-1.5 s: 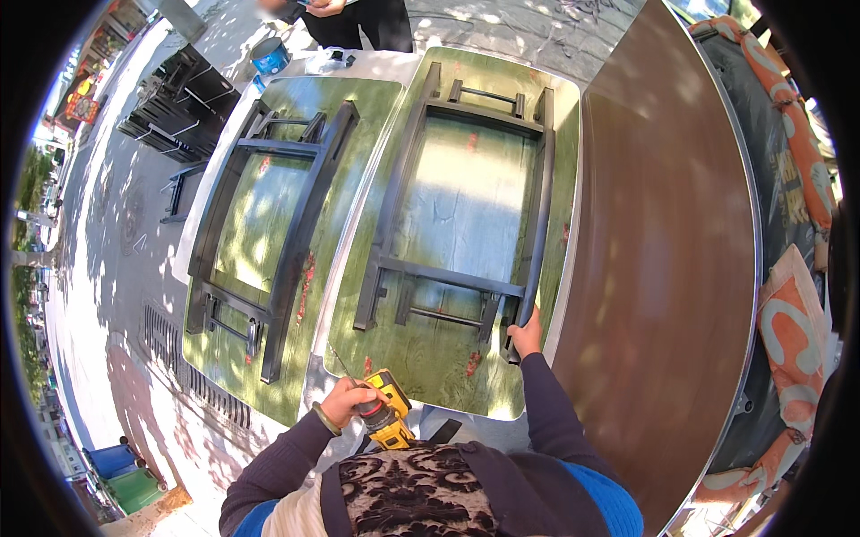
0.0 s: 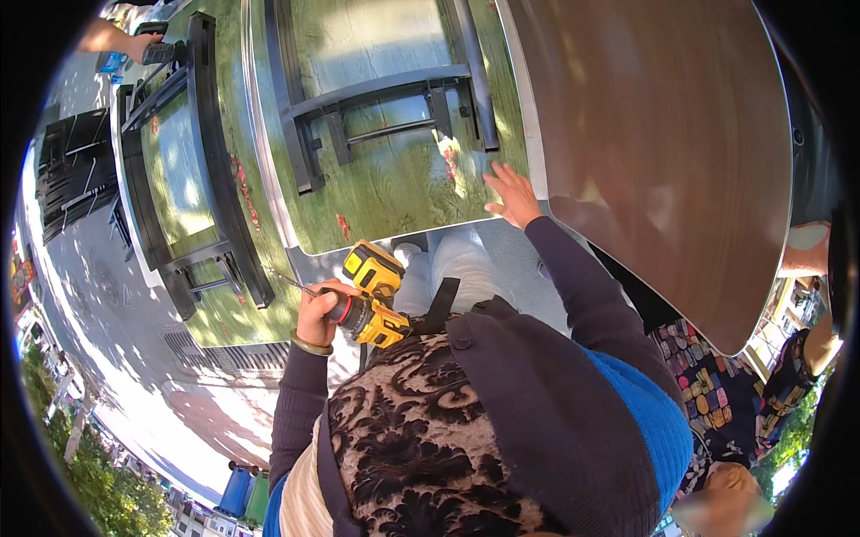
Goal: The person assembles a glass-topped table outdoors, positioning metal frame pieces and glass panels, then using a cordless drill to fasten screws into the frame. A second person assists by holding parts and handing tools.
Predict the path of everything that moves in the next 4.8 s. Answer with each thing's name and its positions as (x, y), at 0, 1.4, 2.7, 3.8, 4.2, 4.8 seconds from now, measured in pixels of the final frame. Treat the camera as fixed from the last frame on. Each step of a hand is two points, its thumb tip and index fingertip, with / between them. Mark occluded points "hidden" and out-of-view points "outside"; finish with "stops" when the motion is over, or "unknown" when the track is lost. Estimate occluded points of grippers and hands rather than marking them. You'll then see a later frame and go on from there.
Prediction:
yellow cordless drill: (375, 309) (358, 395) (494, 185) (513, 135) (508, 131) (506, 120)
handful of small screws: hidden hidden (383, 164) (400, 198) (398, 186) (398, 185)
long metal driver bit: (290, 282) (303, 409) (424, 91) (467, 110) (465, 109) hidden
left hand: (330, 299)/(353, 294) (329, 406)/(344, 393) (371, 135)/(400, 143) (403, 178)/(418, 177) (400, 169)/(410, 169) (407, 163)/(415, 162)

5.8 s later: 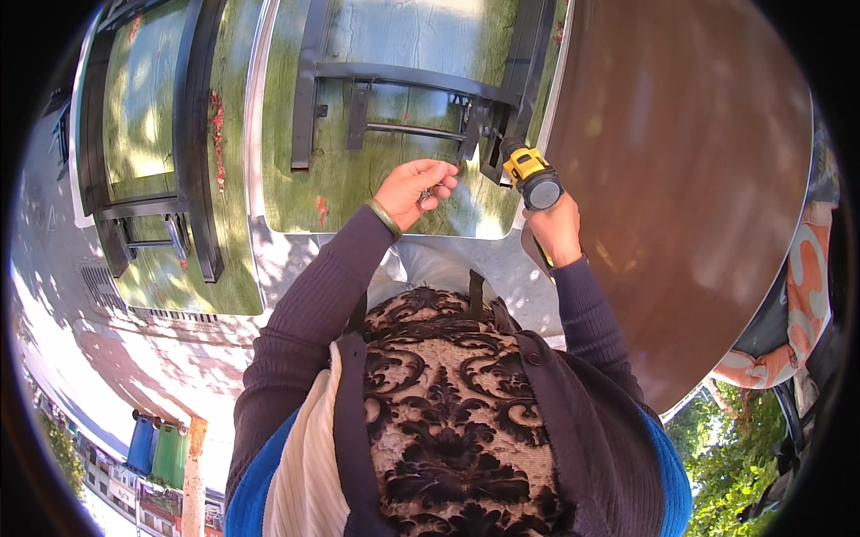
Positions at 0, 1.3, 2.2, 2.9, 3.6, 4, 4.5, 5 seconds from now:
yellow cordless drill: (533, 181) (529, 192) (521, 180) (515, 165) (483, 226) (448, 204) (382, 124) (380, 119)
handful of small screws: (425, 196) (420, 210) (405, 211) (396, 202) (363, 181) (329, 186) (307, 192) hidden
long metal driver bit: hidden (493, 142) (488, 139) (447, 149) (384, 168) (349, 162) (337, 132) (328, 110)
black metal folding leg frame: (419, 51) (419, 51) (419, 51) (419, 51) (419, 51) (419, 51) (411, 42) (409, 36)
left hand: (440, 162)/(450, 173) (425, 189)/(439, 194) (420, 186)/(428, 190) (410, 174)/(423, 177) (357, 145)/(376, 149) (325, 148)/(348, 145) (295, 161)/(318, 168) (304, 158)/(317, 170)
right hand: (529, 206)/(537, 182) (516, 214)/(522, 201) (512, 203)/(518, 192) (514, 187)/(517, 168) (474, 261)/(470, 226) (442, 244)/(434, 205) (376, 158)/(378, 150) (376, 155)/(380, 147)

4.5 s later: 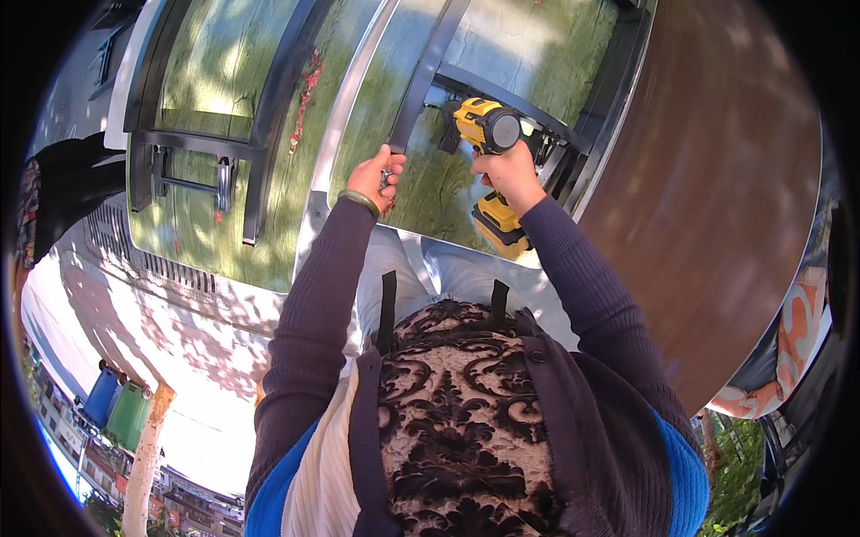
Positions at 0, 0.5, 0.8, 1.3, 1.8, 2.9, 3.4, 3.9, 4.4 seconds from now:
yellow cordless drill: (489, 137) (479, 131) (474, 126) (467, 128) (464, 132) (452, 111) (454, 106) (570, 232) (579, 252)
handful of small screws: (384, 179) hidden hidden hidden hidden hidden hidden (420, 182) hidden
long metal driver bit: (445, 130) (431, 108) (433, 106) (430, 107) hidden hidden hidden (431, 114) (431, 114)
right hand: (475, 165)/(478, 159) (471, 163)/(474, 157) (470, 160)/(474, 153) (472, 162)/(474, 143) (469, 162)/(473, 138) (467, 138)/(466, 121) (475, 135)/(470, 116) (532, 242)/(538, 210) (541, 258)/(548, 234)

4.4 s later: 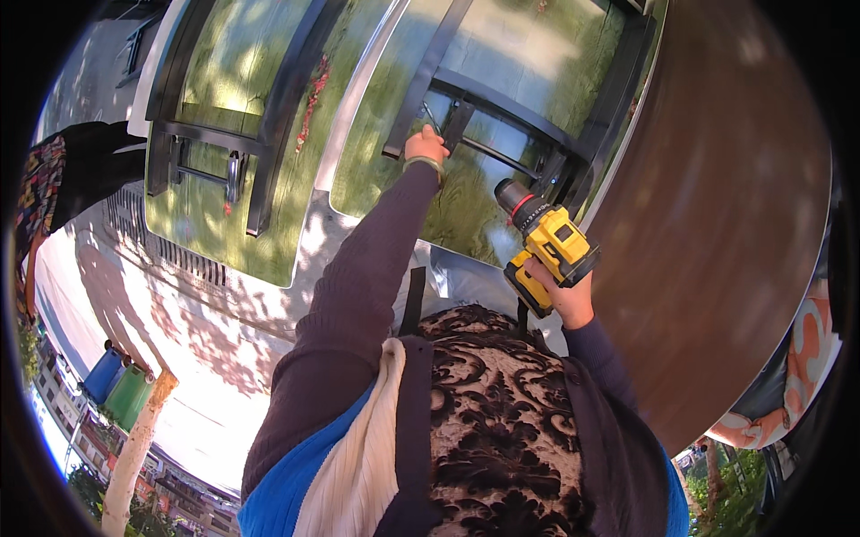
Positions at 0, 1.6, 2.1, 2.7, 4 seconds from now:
yellow cordless drill: (551, 244) (458, 223) (444, 223) stops
long metal driver bit: (430, 115) (430, 115) (430, 115) hidden (417, 146)
left hand: (432, 123)/(439, 139) (413, 199)/(429, 222) (454, 210)/(464, 214) (419, 210)/(443, 218) (380, 202)/(394, 209)
right hand: (529, 262)/(537, 238) (462, 241)/(467, 210) (499, 183)/(481, 165) (434, 139)/(438, 142) (424, 179)/(428, 169)

